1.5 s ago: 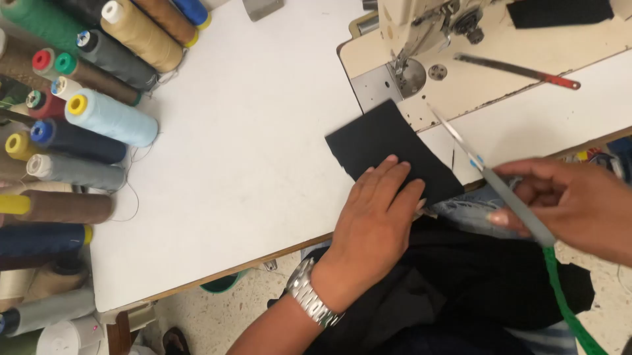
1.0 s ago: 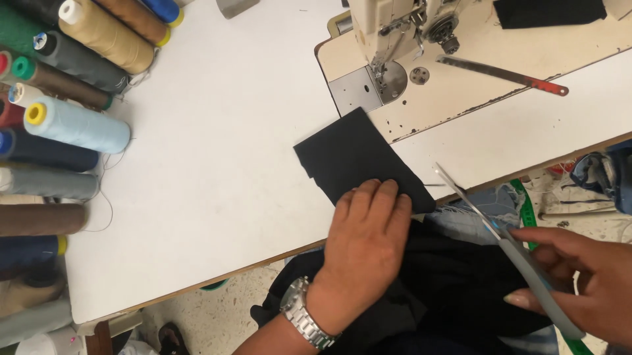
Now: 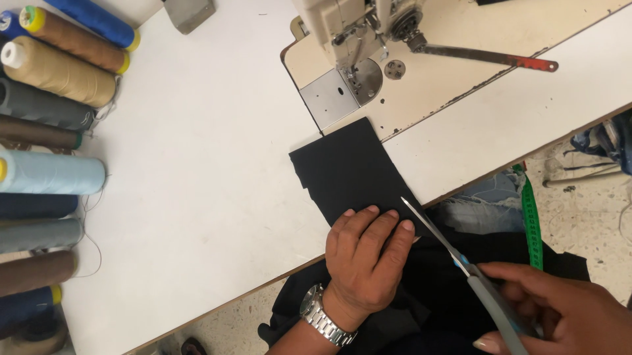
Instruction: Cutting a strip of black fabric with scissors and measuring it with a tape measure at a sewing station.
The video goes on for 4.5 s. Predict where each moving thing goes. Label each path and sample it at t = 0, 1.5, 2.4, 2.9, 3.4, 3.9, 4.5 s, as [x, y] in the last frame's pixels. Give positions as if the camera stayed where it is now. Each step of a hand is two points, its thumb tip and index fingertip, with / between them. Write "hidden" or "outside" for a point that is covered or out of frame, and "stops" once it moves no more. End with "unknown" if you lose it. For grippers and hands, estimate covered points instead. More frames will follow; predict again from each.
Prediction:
black fabric strip: [355, 187] [357, 187] [357, 187] [309, 191] [274, 162] [252, 176] [251, 178]
scissors with grey and blue handles: [466, 266] [461, 262] [472, 254] [519, 88] [498, 90] [460, 93] [460, 93]
green tape measure: [531, 222] [531, 222] [531, 222] [531, 222] [531, 222] [531, 222] [545, 210]
left hand: [405, 229]/[408, 226] [405, 227]/[409, 226] [408, 228]/[408, 225] [322, 202]/[297, 170] [254, 140]/[220, 91] [223, 120]/[195, 95] outside/[339, 347]
right hand: [486, 329]/[480, 265] [471, 332]/[479, 267] [480, 330]/[486, 259] [558, 143]/[562, 91] unknown

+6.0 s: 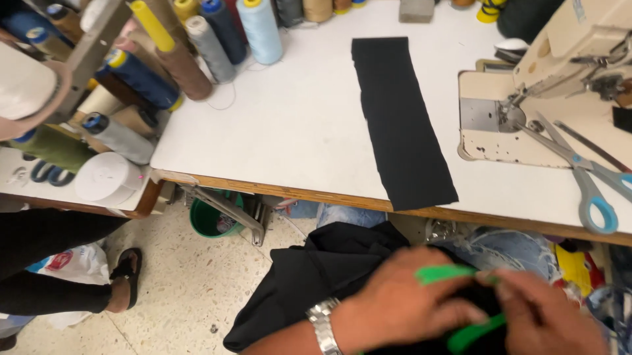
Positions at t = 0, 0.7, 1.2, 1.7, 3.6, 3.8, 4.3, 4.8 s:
black fabric strip: [400, 123] [509, 163] [417, 125] [381, 110] [396, 130] [399, 127] [404, 127] [404, 131]
scissors with grey and blue handles: [581, 163] [581, 163] [581, 163] [581, 163] [589, 308] [533, 330] [492, 311] [483, 289]
green tape measure: [472, 330] [569, 262] [557, 276] [509, 277] [468, 287] stops
left hand: [484, 322]/[471, 281] [494, 150]/[523, 130] unknown
right hand: [503, 284]/[493, 266] [569, 267]/[582, 251] [560, 286]/[566, 274] [511, 296]/[516, 273] outside/[598, 325] outside/[522, 347] outside/[486, 338] outside/[475, 316]

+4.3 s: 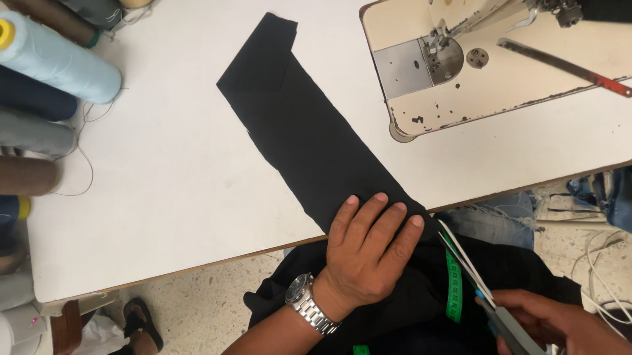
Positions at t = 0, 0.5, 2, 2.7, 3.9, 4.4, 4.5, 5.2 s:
black fabric strip: [312, 143] [321, 147] [319, 146] [320, 146] [329, 147] [332, 144] [333, 144] [320, 119]
scissors with grey and blue handles: [486, 298] [469, 286] [470, 282] [467, 279] [468, 282] [506, 267] [533, 247] [545, 108]
left hand: [414, 227]/[420, 220] [419, 230]/[426, 224] [422, 227]/[425, 224] [424, 230]/[428, 229] [430, 242]/[437, 239] [453, 277]/[429, 236] [420, 250]/[406, 217] [285, 68]/[288, 42]
right hand: outside/[487, 296] [483, 354]/[470, 283] outside/[478, 285] [466, 349]/[470, 278] [469, 352]/[473, 284] [496, 348]/[507, 265] [508, 321]/[534, 235] [575, 169]/[583, 89]

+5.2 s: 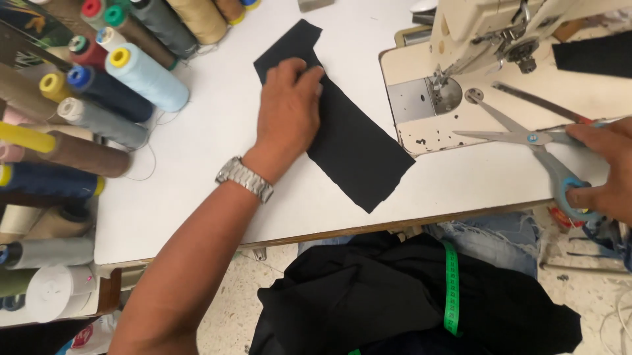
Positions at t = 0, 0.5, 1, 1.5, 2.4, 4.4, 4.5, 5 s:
black fabric strip: [336, 126] [330, 112] [324, 126] [323, 126] [318, 148] [282, 169] [284, 170] [295, 169]
scissors with grey and blue handles: [539, 139] [530, 120] [530, 120] [530, 120] [530, 120] hidden [557, 264] [463, 327]
green tape measure: [452, 286] [452, 286] [452, 286] [452, 286] [458, 309] [455, 278] stops
left hand: [313, 88]/[317, 69] [297, 52]/[293, 62] [252, 43]/[256, 42] [250, 26]/[258, 27] [412, 303]/[411, 290] [372, 224]/[374, 210] [375, 222]/[379, 210] [391, 214]/[389, 205]
right hand: [571, 197]/[575, 125] [379, 238]/[375, 182] [351, 263]/[354, 215] [355, 268]/[358, 221] [460, 304]/[475, 277] unknown

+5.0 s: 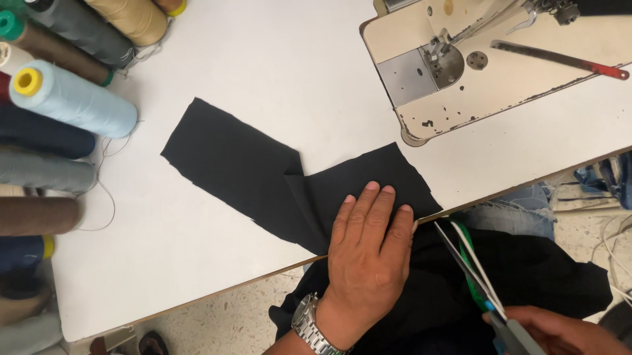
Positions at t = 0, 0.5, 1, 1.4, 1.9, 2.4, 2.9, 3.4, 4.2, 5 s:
black fabric strip: [294, 195] [297, 188] [296, 187] [295, 187] [295, 187] [298, 185] [296, 184] [296, 182] [293, 177] [293, 176]
scissors with grey and blue handles: [497, 314] [464, 285] [461, 277] [462, 278] [460, 274] [463, 273] [460, 271] [457, 266] [454, 258] [452, 250]
left hand: [413, 220]/[407, 209] [411, 220]/[414, 212] [409, 218]/[415, 212] [410, 216]/[414, 211] [410, 222]/[418, 214] [411, 224]/[421, 215] [413, 226]/[421, 217] [416, 228]/[422, 219] stops
right hand: [531, 348]/[495, 310] [482, 347]/[471, 285] [475, 345]/[470, 280] [479, 341]/[471, 285] [472, 342]/[471, 281] [475, 339]/[473, 280] [472, 337]/[471, 280] [465, 333]/[467, 278] [461, 323]/[464, 270] [458, 320]/[461, 267]

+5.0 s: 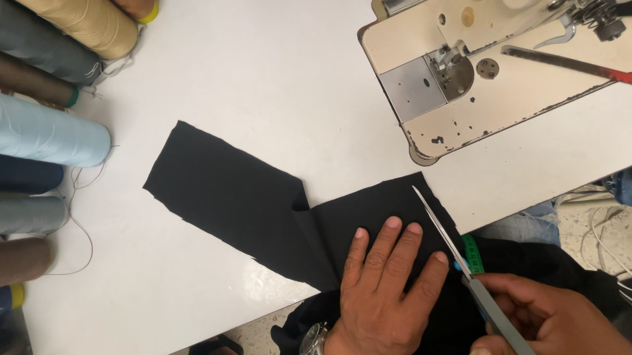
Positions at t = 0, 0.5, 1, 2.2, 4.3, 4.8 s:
black fabric strip: [299, 225] [300, 224] [299, 225] [299, 224] [333, 233] [309, 223]
scissors with grey and blue handles: [466, 272] [463, 266] [459, 262] [457, 258] hidden hidden
left hand: [439, 270]/[442, 258] [438, 269]/[442, 258] [437, 269]/[443, 257] [436, 267]/[441, 259] [320, 247]/[313, 219] [294, 199]/[267, 172]
right hand: [474, 344]/[472, 283] [469, 334]/[469, 278] [465, 333]/[465, 275] [463, 333]/[464, 276] unknown

